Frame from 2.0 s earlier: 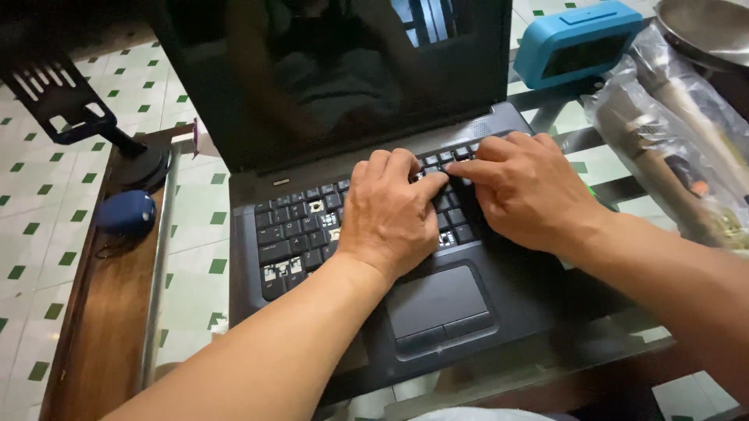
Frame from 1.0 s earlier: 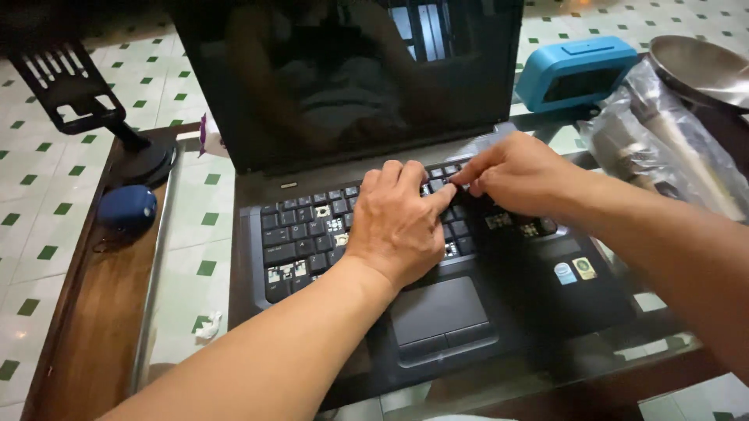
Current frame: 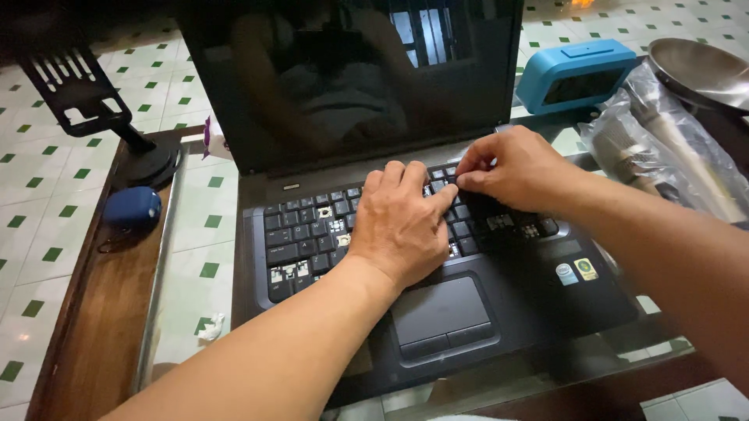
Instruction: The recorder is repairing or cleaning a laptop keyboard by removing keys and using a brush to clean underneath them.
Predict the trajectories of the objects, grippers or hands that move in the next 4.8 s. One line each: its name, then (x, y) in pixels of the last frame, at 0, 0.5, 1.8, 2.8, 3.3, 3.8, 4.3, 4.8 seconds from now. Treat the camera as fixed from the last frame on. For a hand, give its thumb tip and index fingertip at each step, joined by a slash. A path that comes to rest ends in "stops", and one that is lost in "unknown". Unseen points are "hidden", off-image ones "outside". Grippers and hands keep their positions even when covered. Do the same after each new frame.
left hand: (438, 218)/(450, 195) (436, 219)/(452, 186) (448, 208)/(453, 190) (365, 263)/(373, 232) (364, 262)/(374, 238) (369, 262)/(377, 246) stops
right hand: (463, 183)/(464, 175) (458, 175)/(461, 173) (460, 181)/(467, 175) (459, 177)/(474, 175) (459, 180)/(454, 171) (460, 181)/(458, 175) (488, 182)/(464, 167) (460, 183)/(461, 167)

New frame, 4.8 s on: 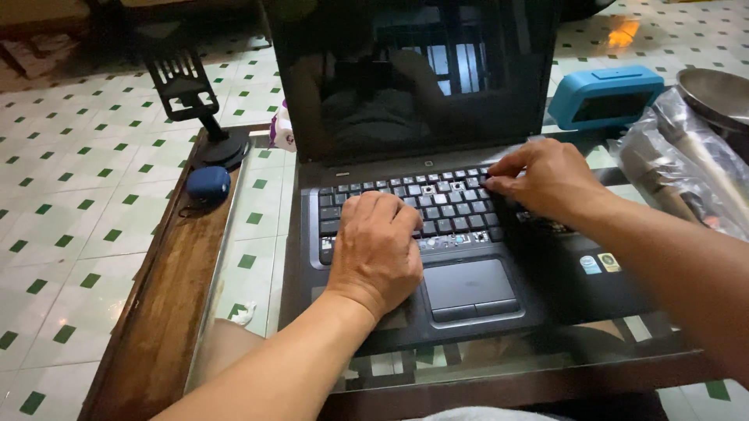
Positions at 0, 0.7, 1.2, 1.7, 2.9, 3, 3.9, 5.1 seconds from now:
green and black toothbrush: hidden hidden (623, 229) hidden (485, 222) (494, 207) (503, 202) (468, 229)
black keycap: (487, 180) (486, 179) (510, 165) (493, 184) (423, 203) (425, 200) (423, 205) (408, 212)
left hand: (408, 238)/(416, 226) (407, 238)/(415, 228) (405, 237)/(416, 228) (501, 188)/(495, 193) (405, 191)/(427, 187) (398, 187)/(424, 187) (400, 183)/(418, 192) (384, 175)/(420, 176)
right hand: (493, 184)/(494, 171) (495, 185)/(489, 172) (515, 162)/(514, 162) (516, 180)/(508, 175) (496, 218)/(496, 227) (503, 205)/(501, 216) (509, 193)/(513, 213) (474, 225)/(490, 250)

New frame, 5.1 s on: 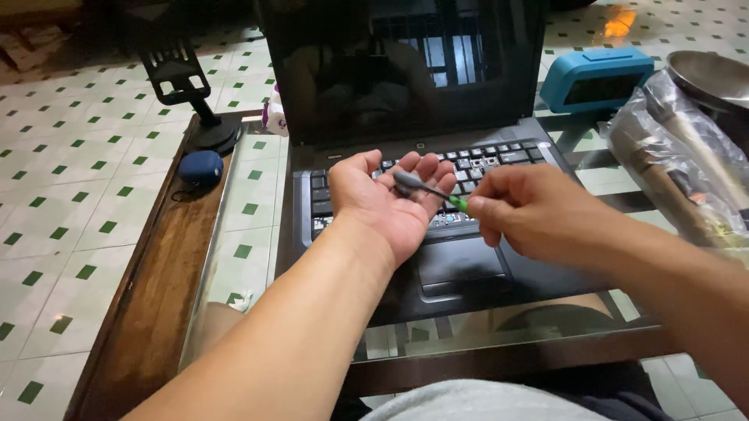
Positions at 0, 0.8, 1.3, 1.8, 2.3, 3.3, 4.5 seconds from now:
green and black toothbrush: (459, 203) (458, 190) (462, 188) (469, 186) (467, 194) (467, 193) (466, 200)
right hand: (465, 201)/(481, 225) (464, 186)/(477, 213) (464, 184)/(479, 211) (472, 183)/(483, 210) (471, 189)/(484, 215) (470, 189)/(486, 215) (467, 197)/(484, 222)

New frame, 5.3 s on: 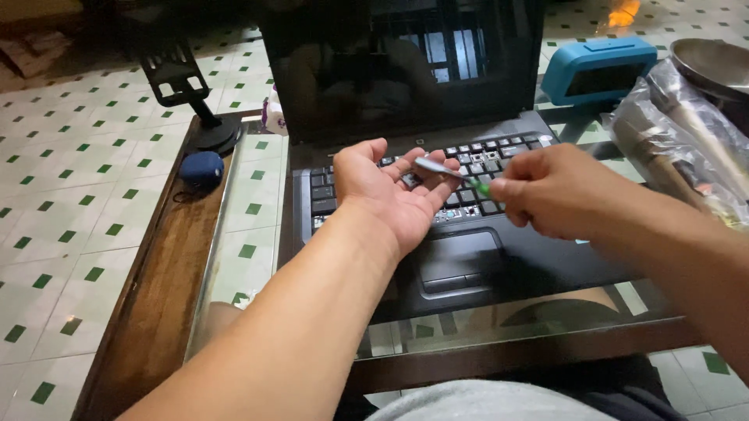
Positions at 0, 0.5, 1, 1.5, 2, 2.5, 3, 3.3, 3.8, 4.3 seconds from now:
green and black toothbrush: (480, 186) (472, 192) (478, 189) (516, 237) (533, 229) stops
black keycap: (411, 180) (409, 180) (413, 182) (445, 168) (476, 155) (507, 141) (498, 149) (498, 152) (484, 160) (490, 165)
left hand: (383, 144)/(420, 150) (381, 143)/(417, 149) (386, 143)/(420, 150) (408, 155)/(423, 155) (485, 161)/(482, 164) (498, 155)/(509, 161) (487, 152)/(493, 163) (478, 160)/(471, 167) (466, 185)/(468, 175) (474, 180)/(475, 175)
right hand: (486, 181)/(499, 208) (474, 190)/(501, 218) (483, 187)/(504, 212) (526, 236)/(527, 236) (499, 177)/(502, 166) (519, 143)/(517, 155) (514, 149)/(508, 158) (510, 148)/(508, 152) (493, 157)/(495, 155) (493, 157)/(498, 158)

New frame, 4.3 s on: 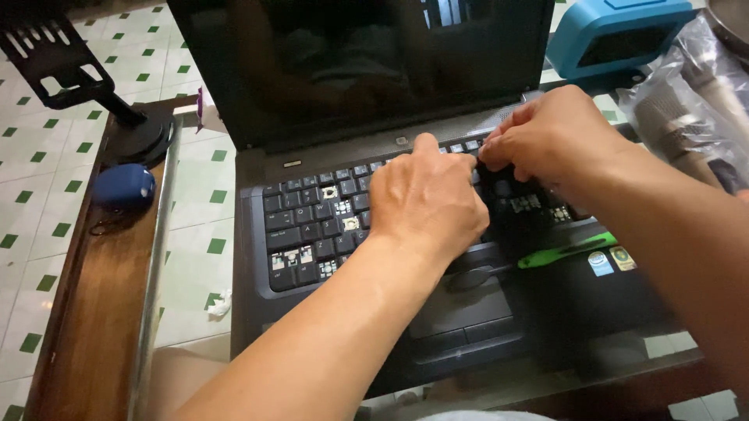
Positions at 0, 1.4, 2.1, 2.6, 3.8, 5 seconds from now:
black keycap: (481, 163) hidden hidden (520, 166) hidden (489, 172)
left hand: (462, 190)/(463, 180) (463, 187)/(457, 169) (471, 194)/(478, 175) (426, 190)/(433, 171) (410, 170)/(405, 156) (417, 180)/(409, 161)
right hand: (484, 152)/(490, 153) (482, 150)/(515, 155) (512, 149)/(530, 164) (521, 149)/(523, 161) (515, 151)/(491, 146) (512, 166)/(489, 160)

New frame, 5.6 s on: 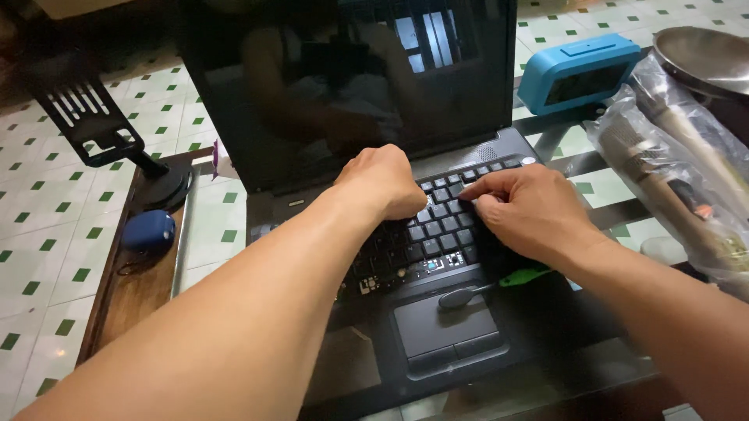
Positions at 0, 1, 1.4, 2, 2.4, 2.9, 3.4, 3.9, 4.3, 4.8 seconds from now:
green and black toothbrush: (522, 277) (522, 277) (522, 275) (429, 255) (432, 245) (459, 229) (435, 254) (442, 247) (445, 246) (502, 237)
black keycap: hidden (409, 212) (341, 234) (348, 242) (355, 236) (359, 211) (362, 213) (364, 216) (369, 219) (375, 224)
left hand: (400, 202)/(393, 191) (403, 182)/(411, 190) (326, 203)/(334, 216) (313, 208)/(364, 191) (309, 211)/(361, 196) (348, 210)/(352, 201) (361, 204)/(374, 214) (353, 207)/(366, 207) (360, 222)/(370, 214) (366, 239)/(371, 223)
right hand: (486, 197)/(468, 197) (444, 219)/(436, 221) (542, 288)/(536, 276) (433, 256)/(448, 265) (440, 241)/(462, 262) (471, 224)/(484, 248) (446, 252)/(458, 273) (451, 244)/(465, 265) (461, 251)/(473, 267) (509, 234)/(521, 248)

